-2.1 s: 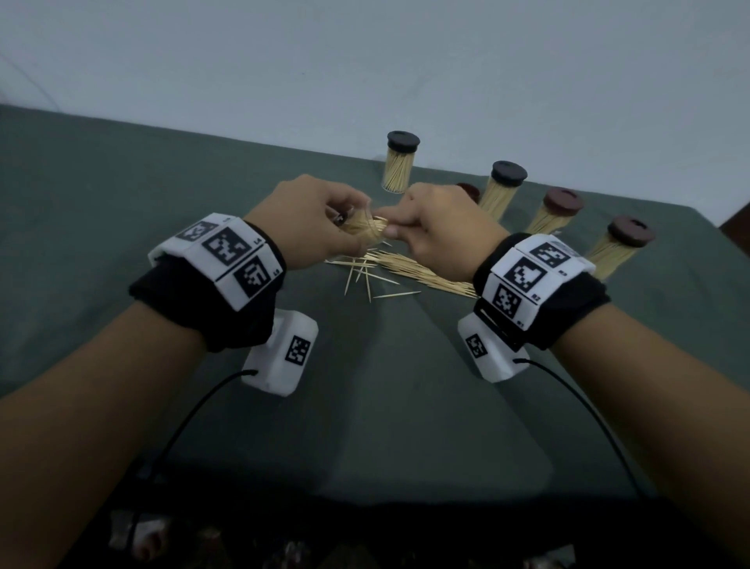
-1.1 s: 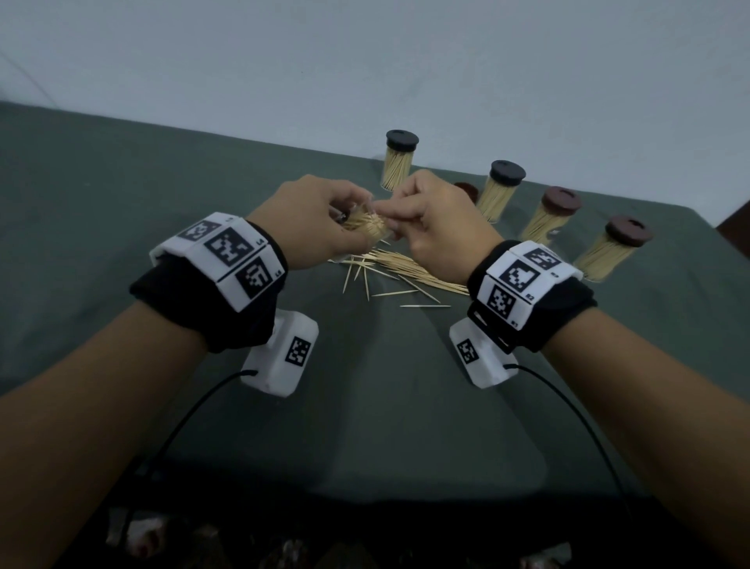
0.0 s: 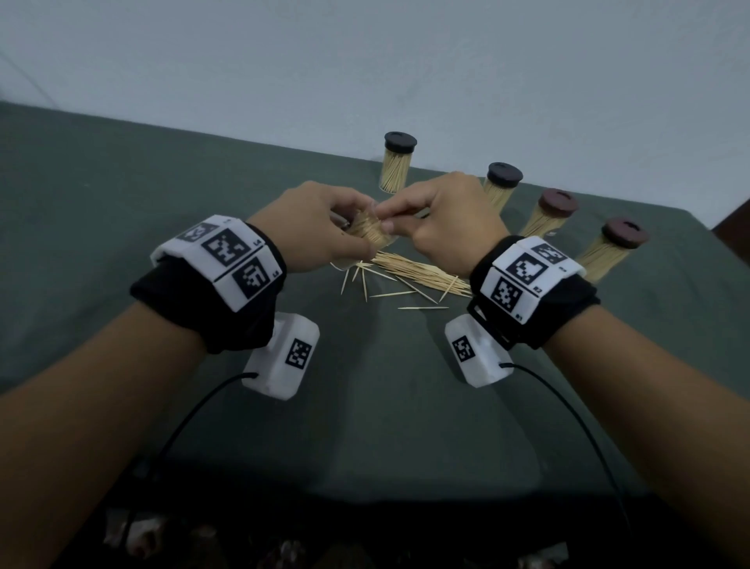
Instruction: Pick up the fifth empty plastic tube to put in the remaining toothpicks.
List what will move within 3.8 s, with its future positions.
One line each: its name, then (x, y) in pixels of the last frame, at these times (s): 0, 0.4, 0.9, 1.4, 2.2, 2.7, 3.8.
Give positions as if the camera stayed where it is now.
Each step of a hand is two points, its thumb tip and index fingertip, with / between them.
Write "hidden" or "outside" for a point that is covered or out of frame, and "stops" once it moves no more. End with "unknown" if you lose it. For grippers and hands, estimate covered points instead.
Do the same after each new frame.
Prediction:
clear plastic toothpick tube: (362, 235) (359, 230) (365, 231) (363, 224) (363, 230) (354, 220) (353, 218)
bunch of wooden toothpicks: (410, 272) (410, 272) (410, 272) (410, 272) (409, 270) (395, 267) (384, 262)
left hand: (379, 256)/(385, 216) (373, 248)/(375, 208) (381, 249)/(377, 210) (372, 243)/(375, 202) (373, 249)/(373, 207) (363, 237)/(362, 196) (364, 236)/(361, 193)
right hand: (386, 222)/(374, 210) (388, 215)/(377, 214) (398, 206)/(383, 193) (428, 207)/(382, 193) (437, 306)/(439, 270) (428, 247)/(409, 227) (398, 302)/(393, 294)

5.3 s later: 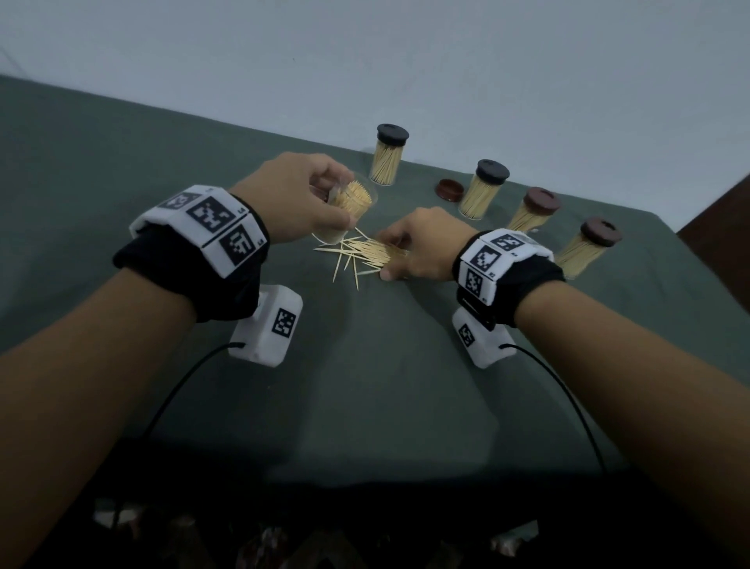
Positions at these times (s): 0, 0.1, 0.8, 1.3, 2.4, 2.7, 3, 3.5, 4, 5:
clear plastic toothpick tube: (347, 206) (344, 204) (340, 209) (326, 221) (354, 215) (356, 217) (354, 218) (354, 218) (358, 215) (366, 215)
bunch of wooden toothpicks: (370, 252) (366, 250) (385, 246) (375, 228) (369, 217) (376, 211) (371, 215) (371, 215) (372, 212) (375, 210)
left hand: (356, 226)/(355, 185) (354, 225)/(354, 184) (348, 226)/(352, 183) (332, 233)/(342, 198) (369, 232)/(371, 200) (367, 235)/(378, 200) (369, 239)/(375, 200) (370, 242)/(376, 206) (370, 237)/(376, 201) (381, 239)/(386, 202)
right hand: (380, 274)/(374, 236) (381, 267)/(372, 243) (400, 247)/(390, 240) (390, 233)/(377, 225) (390, 222)/(367, 206) (381, 215)/(370, 196) (390, 220)/(369, 202) (392, 215)/(372, 200) (389, 215)/(368, 204) (397, 205)/(379, 195)

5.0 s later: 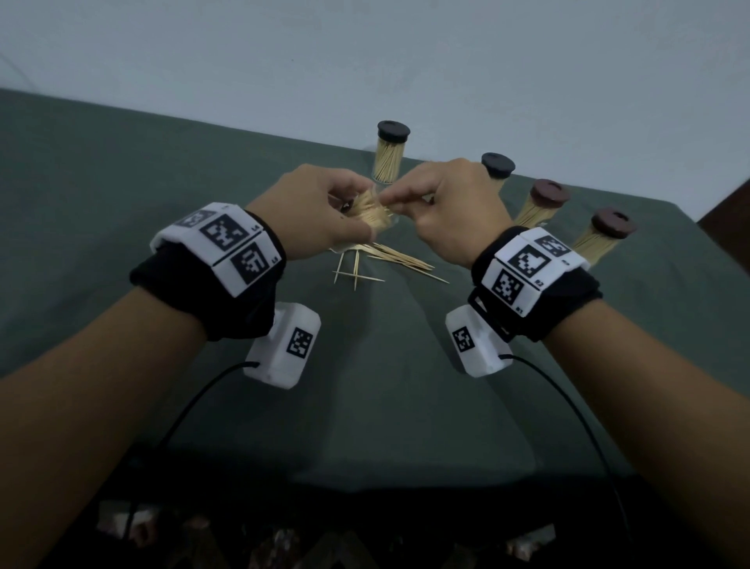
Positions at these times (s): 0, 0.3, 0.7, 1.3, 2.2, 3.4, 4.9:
clear plastic toothpick tube: (366, 214) (364, 210) (367, 210) (351, 209) (309, 187) (320, 187) (329, 199)
bunch of wooden toothpicks: (375, 209) (377, 202) (388, 254) (388, 254) (358, 253) (392, 268) (389, 261)
left hand: (381, 238)/(386, 200) (378, 234)/(380, 192) (372, 227)/(379, 190) (362, 222)/(363, 181) (322, 198)/(313, 161) (332, 197)/(325, 159) (338, 213)/(334, 176)
right hand: (397, 202)/(379, 193) (401, 193)/(385, 182) (393, 174)/(389, 172) (419, 216)/(363, 185) (334, 251)/(346, 244) (380, 258)/(386, 260) (395, 288)/(387, 252)

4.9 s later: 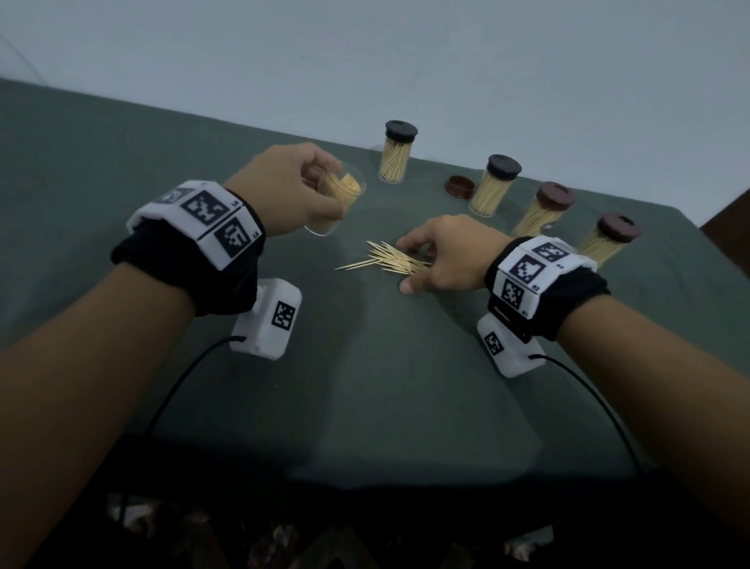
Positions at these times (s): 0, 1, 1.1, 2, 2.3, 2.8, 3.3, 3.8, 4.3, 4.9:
clear plastic toothpick tube: (336, 197) (338, 213) (348, 216) (364, 215) (368, 217) (310, 180) (311, 176) (326, 180) (331, 189) (326, 208)
bunch of wooden toothpicks: (395, 260) (398, 210) (390, 211) (379, 207) (378, 203) (396, 261) (371, 252) (402, 263) (391, 254) (394, 236)
left hand: (345, 211)/(342, 174) (342, 230)/(351, 192) (353, 234)/(360, 194) (373, 238)/(377, 196) (378, 237)/(386, 198) (332, 195)/(328, 160) (325, 190)/(319, 153) (336, 194)/(332, 157) (340, 204)/(340, 164) (334, 222)/(336, 185)
right hand: (400, 287)/(393, 251) (405, 215)/(392, 207) (398, 215)/(387, 207) (401, 202)/(379, 195) (387, 199)/(384, 189) (377, 166)/(371, 163) (344, 234)/(354, 231) (394, 251)/(389, 253) (405, 262)/(395, 256) (410, 246)/(401, 243)

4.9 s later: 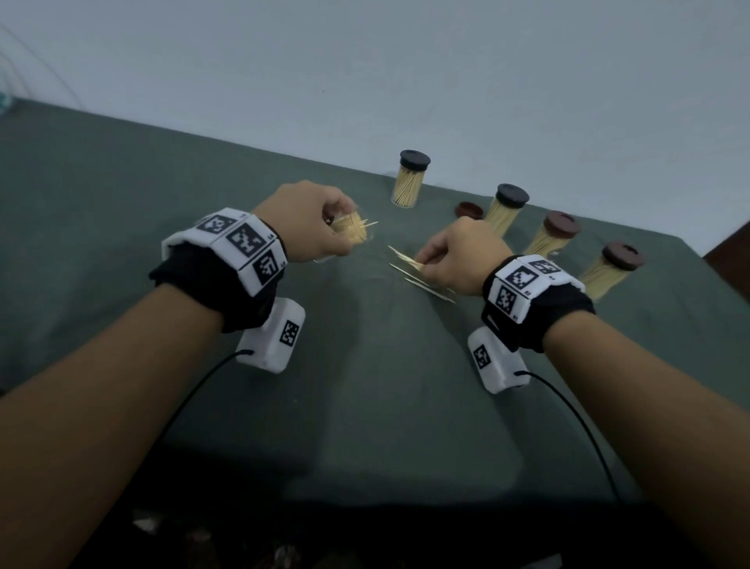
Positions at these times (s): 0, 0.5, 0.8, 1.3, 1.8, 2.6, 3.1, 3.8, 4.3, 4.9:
clear plastic toothpick tube: (346, 231) (365, 242) (364, 241) (369, 239) (373, 242) (369, 244) (363, 242) (365, 240) (372, 241) (371, 229)
bunch of wooden toothpicks: (409, 259) (380, 237) (376, 231) (383, 225) (422, 285) (406, 274) (402, 257) (395, 228) (382, 224) hidden
left hand: (354, 245)/(356, 210) (368, 259)/(380, 220) (373, 256)/(382, 218) (376, 254)/(382, 217) (383, 256)/(389, 220) (379, 257)/(381, 218) (373, 255)/(373, 216) (374, 252)/(377, 213) (383, 255)/(387, 218) (377, 237)/(378, 202)
right hand: (424, 268)/(415, 265) (394, 238)/(378, 229) (385, 231)/(376, 220) (400, 223)/(377, 216) (391, 220)/(395, 206) (416, 284)/(418, 276) (419, 263)/(422, 272) (409, 217)/(405, 223) (391, 218)/(381, 212) (426, 225)/(389, 184)

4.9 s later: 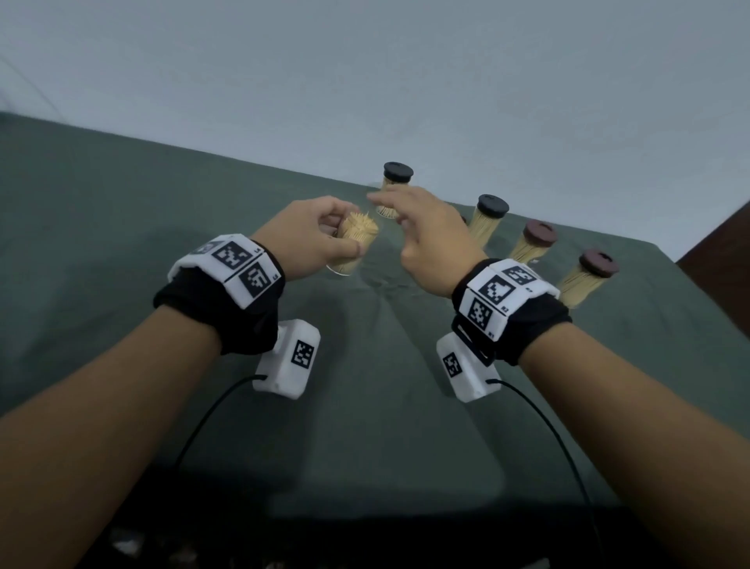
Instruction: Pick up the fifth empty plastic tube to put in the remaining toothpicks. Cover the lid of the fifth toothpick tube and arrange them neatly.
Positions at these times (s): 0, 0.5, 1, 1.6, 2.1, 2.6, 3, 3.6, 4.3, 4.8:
clear plastic toothpick tube: (354, 242) (382, 224) (384, 217) (372, 235) (377, 230) (387, 221) (397, 213) (401, 207) (331, 183) (246, 194)
brown round lid: hidden hidden (435, 222) (429, 254) (432, 181) (422, 175) (413, 159) (409, 155) (328, 143) (243, 159)
toothpick tube with black lid: (395, 183) (395, 183) (395, 183) (395, 183) (395, 183) (395, 183) (395, 183) (395, 183) (389, 191) (315, 206)
left hand: (359, 249)/(361, 214) (391, 229)/(391, 199) (394, 224)/(391, 198) (379, 241)/(380, 211) (389, 241)/(383, 206) (411, 224)/(398, 189) (408, 198)/(394, 165) (400, 247)/(392, 167) (336, 169)/(316, 148) (256, 186)/(235, 164)
right hand: (407, 237)/(371, 197) (446, 215)/(431, 201) (434, 235)/(431, 213) (424, 267)/(434, 262) (420, 191)/(435, 197) (404, 224)/(414, 181) (393, 257)/(413, 156) (405, 249)/(411, 164) (382, 184)/(393, 169) (305, 201)/(311, 181)

